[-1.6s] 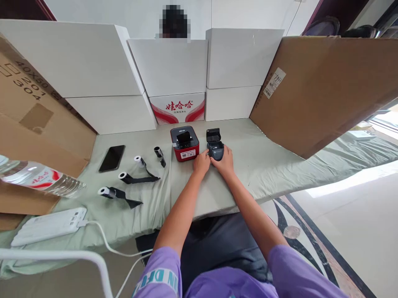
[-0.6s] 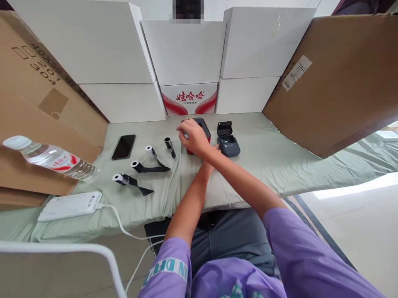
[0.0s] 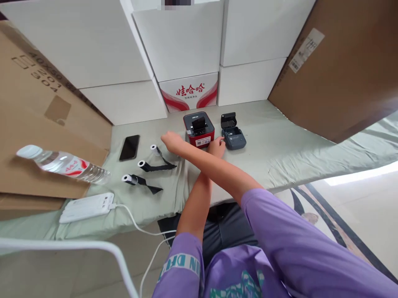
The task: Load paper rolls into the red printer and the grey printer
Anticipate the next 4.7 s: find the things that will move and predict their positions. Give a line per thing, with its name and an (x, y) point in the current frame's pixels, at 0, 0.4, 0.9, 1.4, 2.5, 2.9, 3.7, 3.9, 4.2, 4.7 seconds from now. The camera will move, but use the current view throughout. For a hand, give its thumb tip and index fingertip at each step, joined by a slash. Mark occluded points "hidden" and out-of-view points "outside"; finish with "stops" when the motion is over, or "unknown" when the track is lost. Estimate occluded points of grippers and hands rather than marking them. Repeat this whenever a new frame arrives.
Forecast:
thin black paper roll: (169, 143) (220, 141) (233, 129) (229, 129) hidden hidden hidden hidden hidden hidden
right hand: (170, 145)/(164, 144) (223, 141)/(222, 136) (240, 130)/(233, 124) (235, 132)/(228, 128) (238, 131)/(231, 132) (239, 133)/(231, 132) (238, 132)/(233, 132) (245, 129)/(240, 125) (244, 132)/(242, 125) (226, 144)/(237, 130)

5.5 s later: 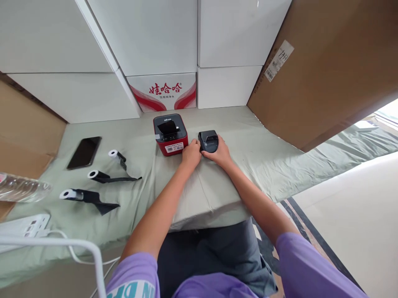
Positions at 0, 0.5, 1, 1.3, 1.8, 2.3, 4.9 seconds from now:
right hand: (202, 152)/(211, 135) (202, 151)/(212, 135) (202, 148)/(213, 133) (223, 132)/(218, 130) (225, 115)/(217, 118) (224, 110)/(216, 112) (97, 149)/(98, 146)

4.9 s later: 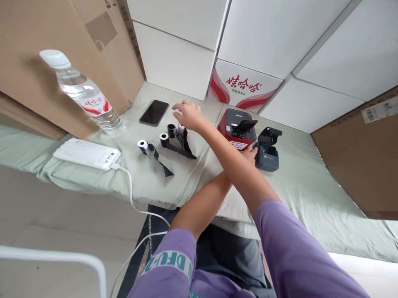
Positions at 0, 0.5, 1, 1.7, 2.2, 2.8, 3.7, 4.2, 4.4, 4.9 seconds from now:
white paper roll with dark tail: (182, 128) (196, 120) (277, 142) (301, 149) (294, 150) (292, 144) (289, 144) (285, 145) (291, 145) (295, 147)
right hand: (174, 117)/(172, 114) (192, 124)/(192, 117) (281, 144)/(271, 141) (303, 147)/(295, 144) (306, 149)/(299, 145) (292, 148)/(291, 142) (288, 149)/(291, 139) (282, 149)/(286, 137) (294, 146)/(290, 139) (306, 148)/(294, 138)

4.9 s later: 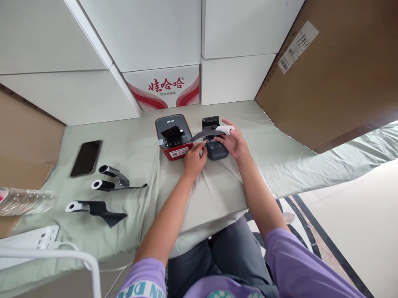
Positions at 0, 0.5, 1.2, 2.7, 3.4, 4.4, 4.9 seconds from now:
white paper roll with dark tail: (225, 130) (220, 134) (211, 137) (214, 143) (209, 143) (213, 136) (213, 140)
left hand: (204, 148)/(208, 142) (205, 149)/(208, 142) (207, 147)/(204, 151) (206, 149)/(209, 140) stops
right hand: (230, 129)/(224, 121) (234, 123)/(213, 132) (214, 138)/(210, 128) (219, 143)/(208, 133) (211, 145)/(207, 138) (218, 137)/(212, 133) (214, 138)/(212, 135)

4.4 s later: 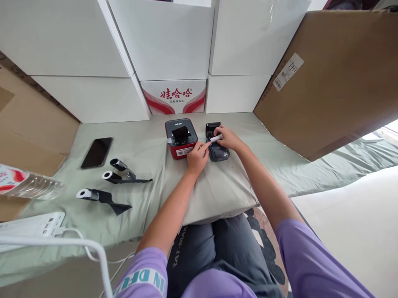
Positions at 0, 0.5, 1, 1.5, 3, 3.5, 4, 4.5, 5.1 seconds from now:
left hand: (205, 148)/(211, 142) (206, 148)/(210, 143) (216, 157)/(220, 152) (207, 150)/(212, 143) (210, 150)/(210, 142) (208, 151)/(211, 144) (167, 140)/(163, 133) (167, 139)/(165, 136) (166, 138)/(167, 135)
right hand: (220, 141)/(215, 137) (217, 142)/(215, 139) (220, 127)/(219, 115) (221, 136)/(217, 135) (228, 134)/(222, 131) (227, 135)/(223, 133) (227, 134)/(224, 133) (234, 133)/(230, 131) (181, 138)/(177, 138)

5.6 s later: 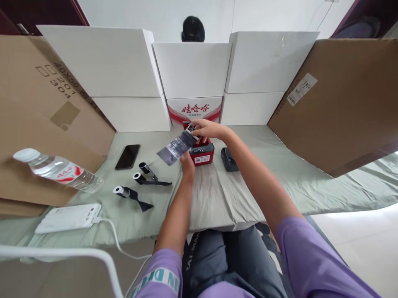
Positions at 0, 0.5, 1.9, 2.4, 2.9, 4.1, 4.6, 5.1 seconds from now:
black paper roll with white end: (140, 179) (140, 179) (197, 133) (198, 140) (199, 147) hidden hidden hidden
grey-black printed paper roll: (190, 134) (156, 154) (159, 161) stops
right hand: (190, 136)/(188, 133) (156, 157)/(153, 155) (198, 138)/(200, 130) (201, 143)/(198, 137) (202, 138)/(199, 137) (205, 137)/(203, 132) (207, 139)/(203, 134) (208, 139)/(203, 133)

